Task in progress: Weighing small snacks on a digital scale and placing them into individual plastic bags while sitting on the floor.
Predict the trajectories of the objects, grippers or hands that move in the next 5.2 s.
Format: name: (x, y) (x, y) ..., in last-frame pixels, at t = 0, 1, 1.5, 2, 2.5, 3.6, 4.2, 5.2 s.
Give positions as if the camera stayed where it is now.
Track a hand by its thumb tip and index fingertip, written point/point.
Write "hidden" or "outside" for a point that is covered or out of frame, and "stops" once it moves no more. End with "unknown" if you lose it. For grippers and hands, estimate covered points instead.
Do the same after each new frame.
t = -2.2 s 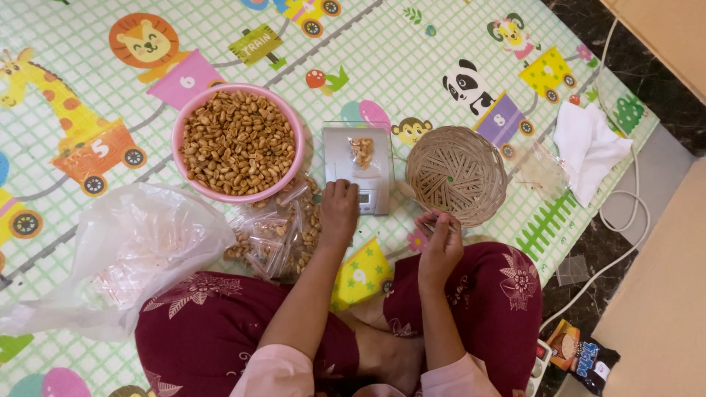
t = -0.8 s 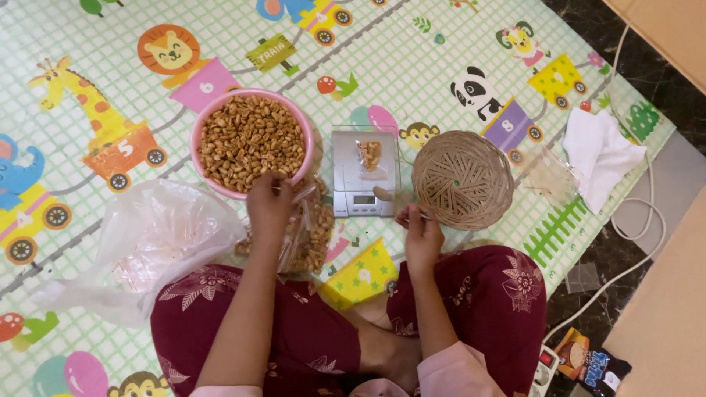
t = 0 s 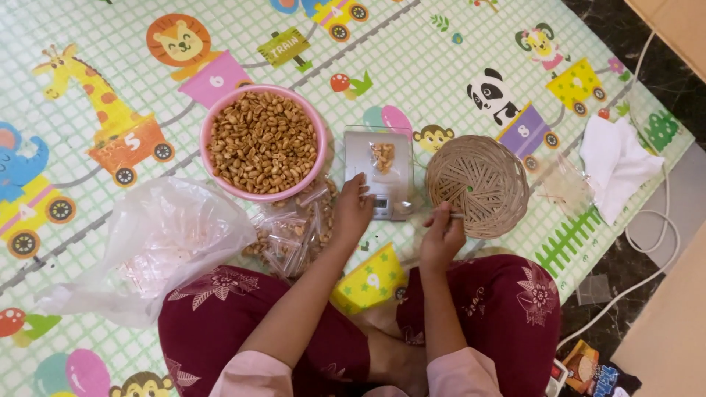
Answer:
metal spoon: (428, 212) (365, 223) (383, 238) (386, 240) (441, 226) (397, 252) (406, 236) (336, 188)
small clear snack bag: (383, 160) (353, 223) (383, 215) (381, 220) (365, 225) (366, 234) (366, 228) (291, 183)
left hand: (372, 197)/(362, 176) (347, 211)/(350, 203) (350, 220)/(368, 206) (396, 264)/(377, 199) (392, 250)/(369, 196) (387, 258)/(380, 211) (379, 253)/(370, 208) (312, 198)/(288, 170)
right hand: (448, 205)/(436, 211) (366, 231)/(367, 228) (404, 223)/(398, 226) (411, 226)/(402, 228) (471, 230)/(457, 226) (403, 248)/(399, 260) (434, 222)/(417, 234) (314, 190)/(311, 176)

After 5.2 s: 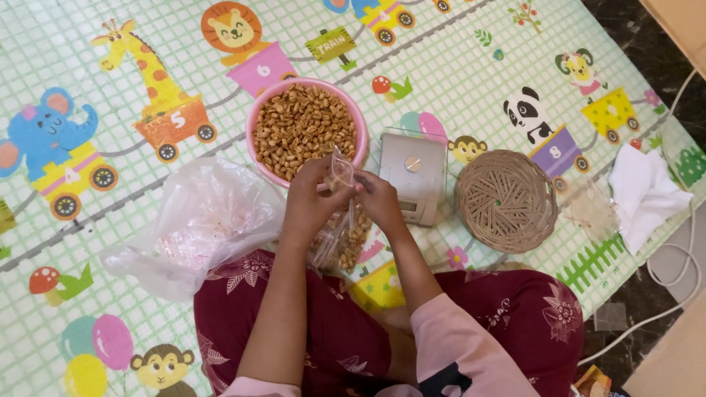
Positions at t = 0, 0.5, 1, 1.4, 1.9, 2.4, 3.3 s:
metal spoon: (379, 189) (351, 168) stops
small clear snack bag: (339, 176) (387, 197) (417, 163) (422, 164) (420, 172) stops
left hand: (360, 193)/(340, 164) (402, 213)/(385, 180) (409, 203)/(392, 165) (398, 196)/(392, 177) (395, 197)/(391, 179) (367, 213)/(363, 198) (289, 315)/(293, 306)
right hand: (355, 186)/(353, 172) (405, 188)/(402, 179) (436, 158)/(433, 150) (427, 172)/(426, 168) (427, 195)/(426, 187) (524, 288)/(532, 264) (594, 329)/(595, 319)

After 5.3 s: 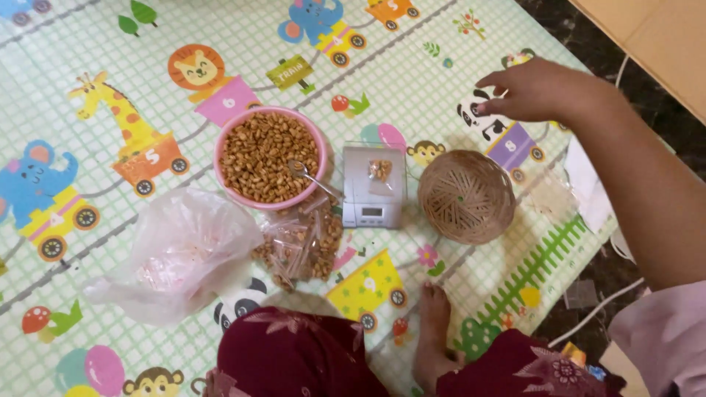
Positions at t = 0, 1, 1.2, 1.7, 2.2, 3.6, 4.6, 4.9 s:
silver digital scale: (373, 186) (373, 186) (373, 186) (363, 177) (368, 179) (373, 214) stops
pile of filled snack bags: (299, 239) (299, 239) (299, 239) (299, 239) (299, 239) (299, 239) (280, 234) (280, 245)
left hand: (225, 372)/(222, 354) (179, 350)/(178, 346) (206, 331)/(204, 324) (319, 240)/(320, 231) (350, 225)/(332, 197) (328, 227)/(322, 219) (322, 219)/(318, 200) (328, 238)/(321, 221)
right hand: (483, 110)/(485, 89) (463, 242)/(461, 209) (414, 217)/(417, 206) (386, 222)/(398, 204) (392, 225)/(399, 199) (395, 257)/(402, 231) stops

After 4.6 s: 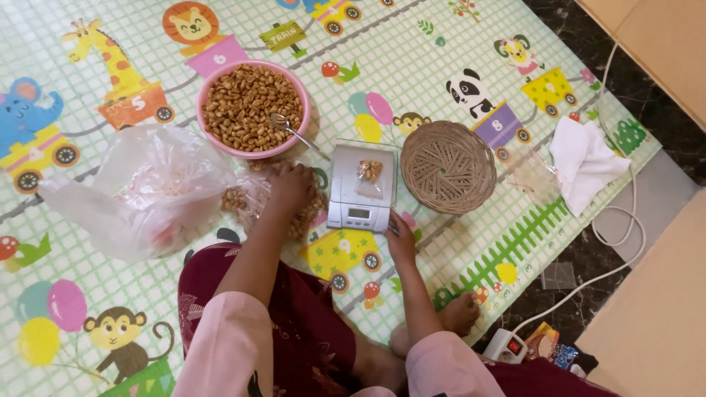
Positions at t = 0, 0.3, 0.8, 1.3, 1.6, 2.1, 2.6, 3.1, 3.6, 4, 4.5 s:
metal spoon: (296, 133) (296, 133) (296, 133) (296, 133) (296, 133) (296, 133) (296, 133) (296, 133) (313, 158) (327, 155) (407, 189)
pink bowl of snacks: (253, 108) (253, 108) (253, 108) (253, 108) (253, 108) (253, 109) (262, 121) (278, 137) stops
pile of filled snack bags: (270, 201) (270, 211) (280, 211) (278, 213) (279, 223) stops
left hand: (313, 190)/(310, 173) (317, 209)/(312, 193) (287, 179)/(271, 158) (295, 192)/(280, 188) (300, 206)/(285, 196) (256, 158)/(255, 157) (256, 169)/(259, 161) (287, 192)/(285, 192) (312, 199)/(320, 211) (335, 203)/(337, 203) (346, 194)/(367, 201)
right hand: (383, 232)/(391, 210) (381, 232)/(390, 210) (381, 232)/(391, 210) (382, 233)/(391, 210) (382, 232)/(391, 210) (382, 233)/(391, 211) (382, 233)/(390, 210) (395, 221)/(401, 202) (325, 177)/(335, 165) (353, 175)/(353, 167) (442, 205)/(440, 200)

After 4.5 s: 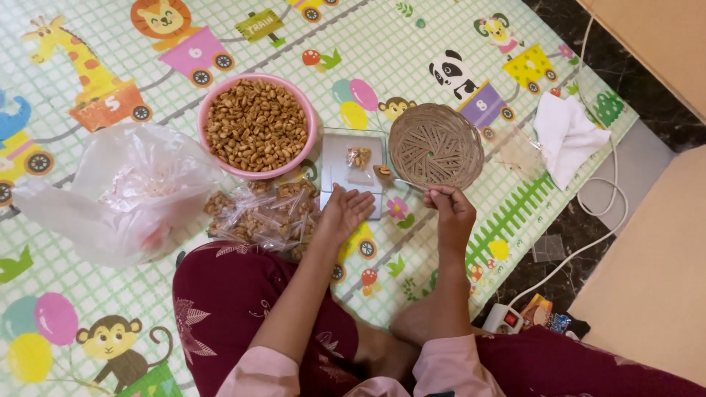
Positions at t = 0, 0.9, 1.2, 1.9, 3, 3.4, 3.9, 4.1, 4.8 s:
metal spoon: (406, 183) (401, 189) (398, 188) (392, 184) (390, 182) (390, 184) (419, 188) (432, 187) (415, 191)
left hand: (334, 184)/(356, 190) (348, 172)/(369, 178) (350, 172)/(370, 177) (351, 170)/(371, 176) (352, 168)/(371, 174) (348, 168)/(369, 171) (371, 212)/(386, 219) (386, 265)/(392, 273) (384, 266)/(385, 274)
right hand: (434, 192)/(432, 187) (406, 203)/(402, 197) (403, 202)/(399, 197) (399, 199)/(395, 189) (401, 195)/(399, 186) (409, 198)/(409, 190) (448, 195)/(445, 193) (463, 192)/(459, 189) (449, 195)/(443, 191)

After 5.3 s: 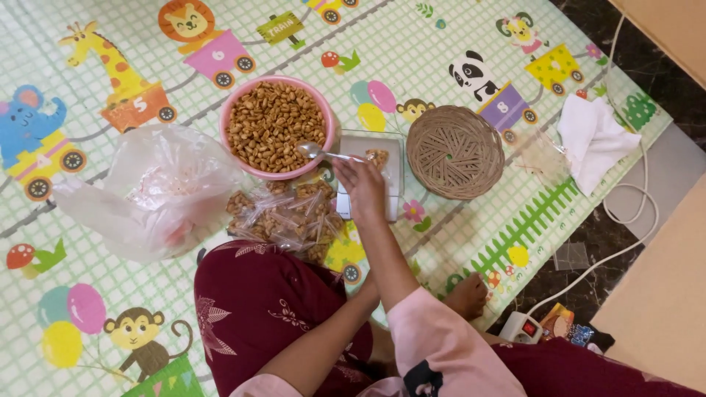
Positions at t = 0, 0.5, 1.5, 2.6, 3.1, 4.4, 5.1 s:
metal spoon: (332, 154) (283, 160) stops
small clear snack bag: (378, 161) (378, 161) (376, 221) (383, 237) (380, 245) stops
left hand: (394, 263)/(395, 268) (401, 260)/(400, 256) (385, 242)/(375, 228) (380, 239)/(376, 228) stops
right hand: (355, 160)/(353, 158) (343, 185)/(346, 162) (385, 218)/(389, 202) (382, 240)/(386, 226) (385, 238)/(387, 229) (387, 237)/(388, 235) (385, 233)/(381, 229)

